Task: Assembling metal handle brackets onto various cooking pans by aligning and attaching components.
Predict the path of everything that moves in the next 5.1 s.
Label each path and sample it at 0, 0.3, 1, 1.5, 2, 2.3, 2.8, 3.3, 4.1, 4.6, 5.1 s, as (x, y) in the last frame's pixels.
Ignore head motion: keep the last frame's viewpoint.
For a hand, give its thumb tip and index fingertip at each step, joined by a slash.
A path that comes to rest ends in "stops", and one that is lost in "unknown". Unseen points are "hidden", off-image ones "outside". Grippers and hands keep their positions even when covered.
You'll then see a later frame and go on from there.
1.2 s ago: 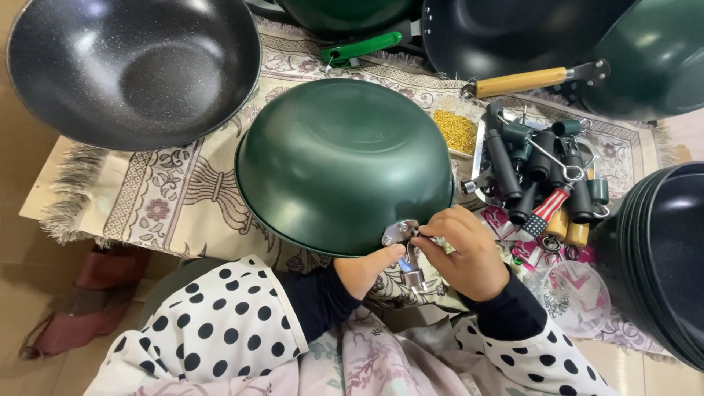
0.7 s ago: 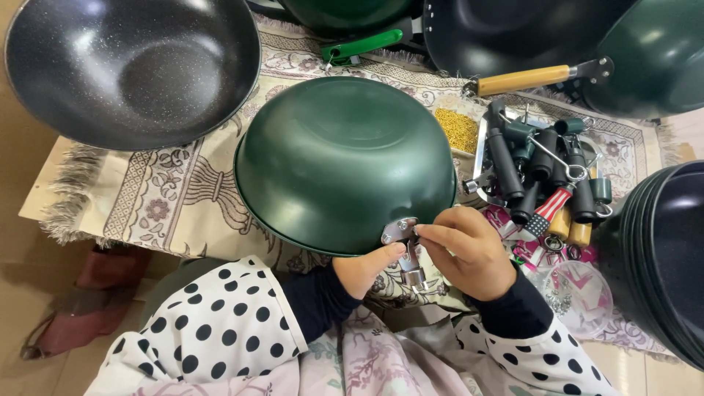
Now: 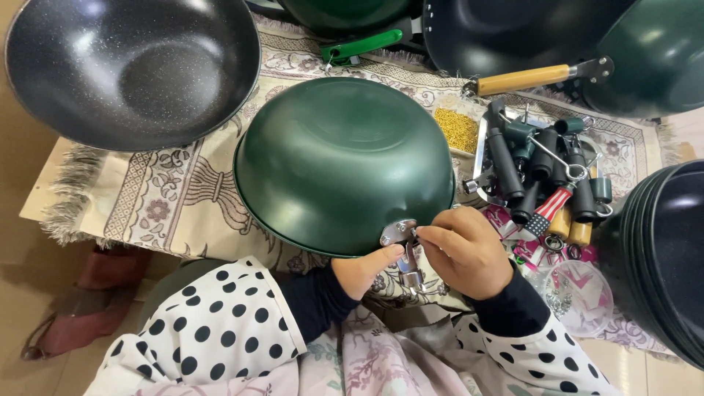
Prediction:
metal handle bracket: (406, 251) (406, 251) (406, 251) (406, 252) (406, 251) (406, 252) (405, 251) (404, 252) (403, 248) (399, 251) (396, 239)
left hand: (405, 242)/(399, 213) (406, 244)/(402, 214) (409, 243)/(403, 212) (407, 245)/(399, 214) (404, 245)/(398, 212) (405, 246)/(399, 214) (405, 243)/(399, 215) (406, 244)/(398, 212) (402, 239)/(393, 209) (398, 239)/(389, 210) (393, 228)/(378, 198)
right hand: (423, 234)/(419, 232) (416, 241)/(424, 231) (419, 235)/(415, 231) (418, 237)/(420, 231) (422, 234)/(416, 232) (419, 237)/(420, 228) (421, 234)/(411, 233) (424, 235)/(412, 235) (413, 232)/(414, 228) (410, 234)/(412, 231) (419, 214)/(428, 189)

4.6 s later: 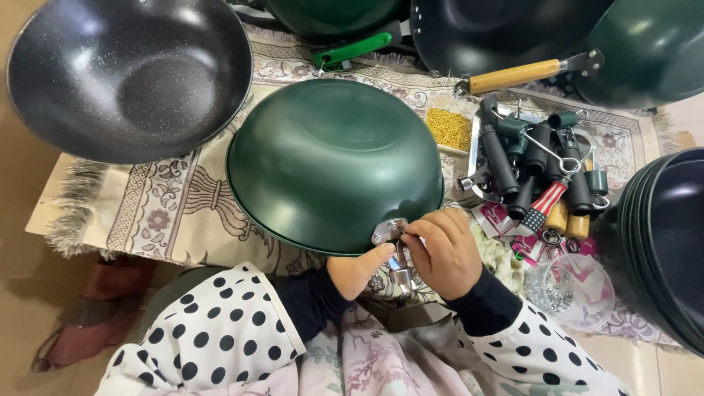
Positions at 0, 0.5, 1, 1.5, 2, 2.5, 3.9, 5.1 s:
dark green pan: (336, 166) (339, 162) (355, 170) (372, 157) (383, 153) (383, 152) (373, 162) (358, 162)
metal handle bracket: (397, 250) (394, 237) (403, 234) (418, 212) (448, 217) (455, 217) (427, 234) (431, 233)
left hand: (396, 237)/(386, 210) (391, 227)/(375, 197) (412, 302)/(406, 279) (372, 226)/(413, 195) (399, 225)/(436, 195) (422, 213)/(435, 208) (402, 231)/(410, 225) (404, 221)/(420, 207)
right hand: (406, 232)/(409, 229) (416, 212)/(422, 187) (438, 209)/(431, 182) (448, 195)/(453, 163) (458, 198)/(461, 179) (471, 203)/(468, 190) (458, 220)/(459, 208) (447, 197)/(442, 154)

